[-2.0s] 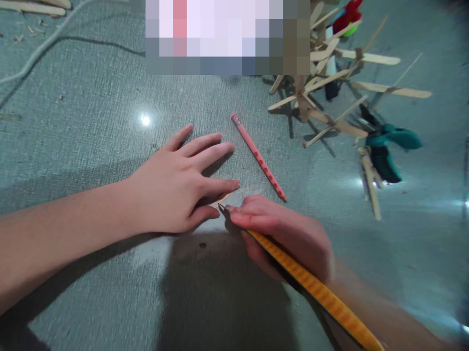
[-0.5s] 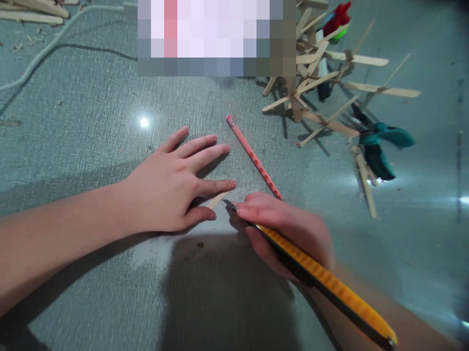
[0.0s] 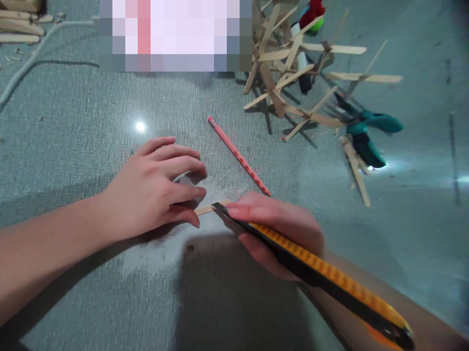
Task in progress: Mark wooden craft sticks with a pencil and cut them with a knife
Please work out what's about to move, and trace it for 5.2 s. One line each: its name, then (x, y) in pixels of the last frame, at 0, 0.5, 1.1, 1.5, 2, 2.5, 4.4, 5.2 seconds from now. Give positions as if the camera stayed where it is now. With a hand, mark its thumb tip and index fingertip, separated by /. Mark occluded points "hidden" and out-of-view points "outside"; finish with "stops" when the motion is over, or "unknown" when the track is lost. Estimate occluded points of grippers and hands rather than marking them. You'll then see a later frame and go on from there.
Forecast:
yellow and black utility knife: (311, 268) (305, 269) (291, 268) (312, 266) (291, 269) (282, 279) hidden (293, 271)
wooden craft stick: (204, 211) (205, 211) (201, 211) (203, 215) (201, 215) (203, 215) (202, 226) (202, 214)
left hand: (204, 219)/(202, 199) (192, 196)/(199, 209) (201, 199)/(197, 211) (202, 204)/(194, 212) (201, 202)/(196, 215) (200, 205)/(194, 213) (202, 212)/(202, 213) (195, 195)/(196, 209)
right hand: (239, 235)/(223, 222) (235, 231)/(223, 230) (225, 234)/(214, 231) (242, 231)/(234, 221) (228, 233)/(217, 232) (223, 238)/(208, 234) unknown

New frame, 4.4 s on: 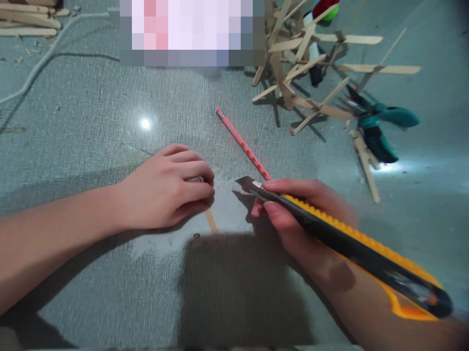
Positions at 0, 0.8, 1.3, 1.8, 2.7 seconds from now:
yellow and black utility knife: hidden (298, 252) (284, 259) (278, 264) (260, 262)
wooden craft stick: (208, 214) (208, 202) (207, 201) (206, 200) (212, 199)
left hand: (209, 200)/(209, 202) (202, 184)/(203, 198) (201, 185)/(204, 198) (199, 185)/(201, 199) (197, 186)/(200, 200)

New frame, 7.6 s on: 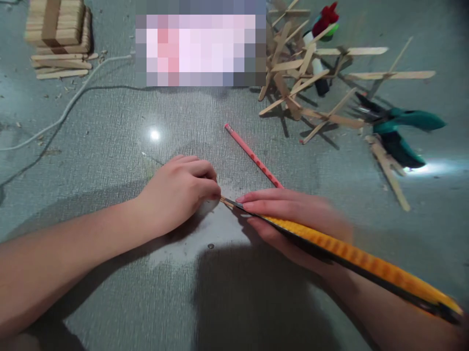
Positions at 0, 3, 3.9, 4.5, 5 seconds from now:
yellow and black utility knife: (337, 253) (301, 271) (297, 266) (284, 273) (274, 278)
left hand: (214, 188)/(217, 200) (222, 201)/(226, 209) (217, 197)/(216, 206) (214, 198)/(217, 213) (216, 198)/(221, 211)
right hand: (250, 214)/(242, 215) (250, 231)/(237, 225) (247, 228)/(234, 226) unknown

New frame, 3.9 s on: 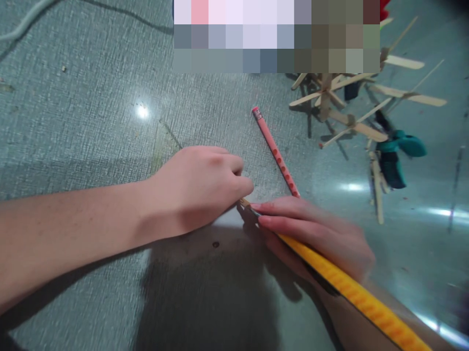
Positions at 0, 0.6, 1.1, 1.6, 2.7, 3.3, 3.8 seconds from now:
yellow and black utility knife: (333, 281) (315, 286) (301, 290) (299, 288) (297, 337) (302, 311) (301, 304)
wooden craft stick: (245, 203) (243, 204) (243, 202) (244, 202) (263, 234) (246, 212) (248, 211)
left hand: (229, 189)/(223, 199) (225, 191)/(224, 207) (226, 191)/(228, 206) (236, 189)/(229, 198) (266, 227)/(259, 225) (237, 201)/(236, 211) (241, 197)/(232, 211)

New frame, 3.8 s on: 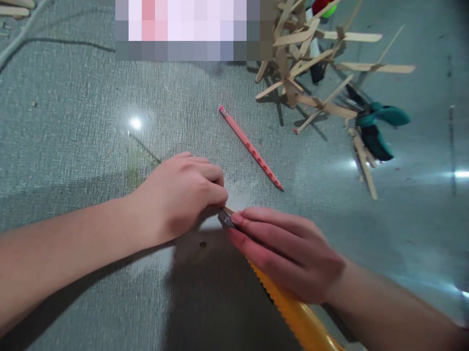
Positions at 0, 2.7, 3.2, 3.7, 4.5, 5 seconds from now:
yellow and black utility knife: (278, 294) hidden (364, 303) (350, 264) (308, 266) (306, 268)
wooden craft stick: (227, 210) (229, 260) (218, 206) (218, 206) (214, 211) (214, 211)
left hand: (220, 197)/(215, 211) (190, 261)/(209, 271) (220, 243)/(210, 229) (214, 216)/(241, 194) stops

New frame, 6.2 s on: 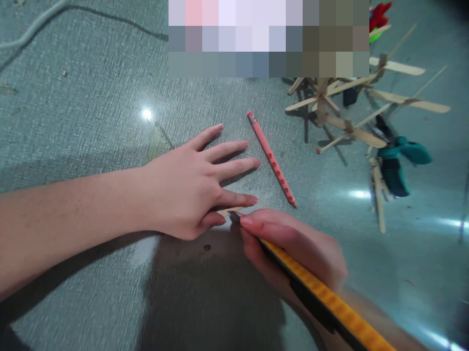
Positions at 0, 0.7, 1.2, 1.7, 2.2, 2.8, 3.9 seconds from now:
yellow and black utility knife: (311, 291) (301, 292) (302, 292) (302, 298) (302, 295) (303, 299) (374, 290)
wooden craft stick: (224, 212) (226, 211) (225, 212) (225, 212) (224, 212) (226, 212) (232, 218)
left hand: (224, 219)/(257, 203) (224, 219)/(255, 203) (226, 221)/(255, 204) (225, 217)/(255, 204) (226, 219)/(255, 203) (227, 217)/(254, 202) (231, 210)/(216, 221)
right hand: (248, 229)/(239, 235) (244, 234)/(238, 238) (242, 232)/(235, 240) (244, 234)/(238, 239) (242, 232)/(234, 238) (244, 234)/(238, 240) (263, 233)/(265, 236)

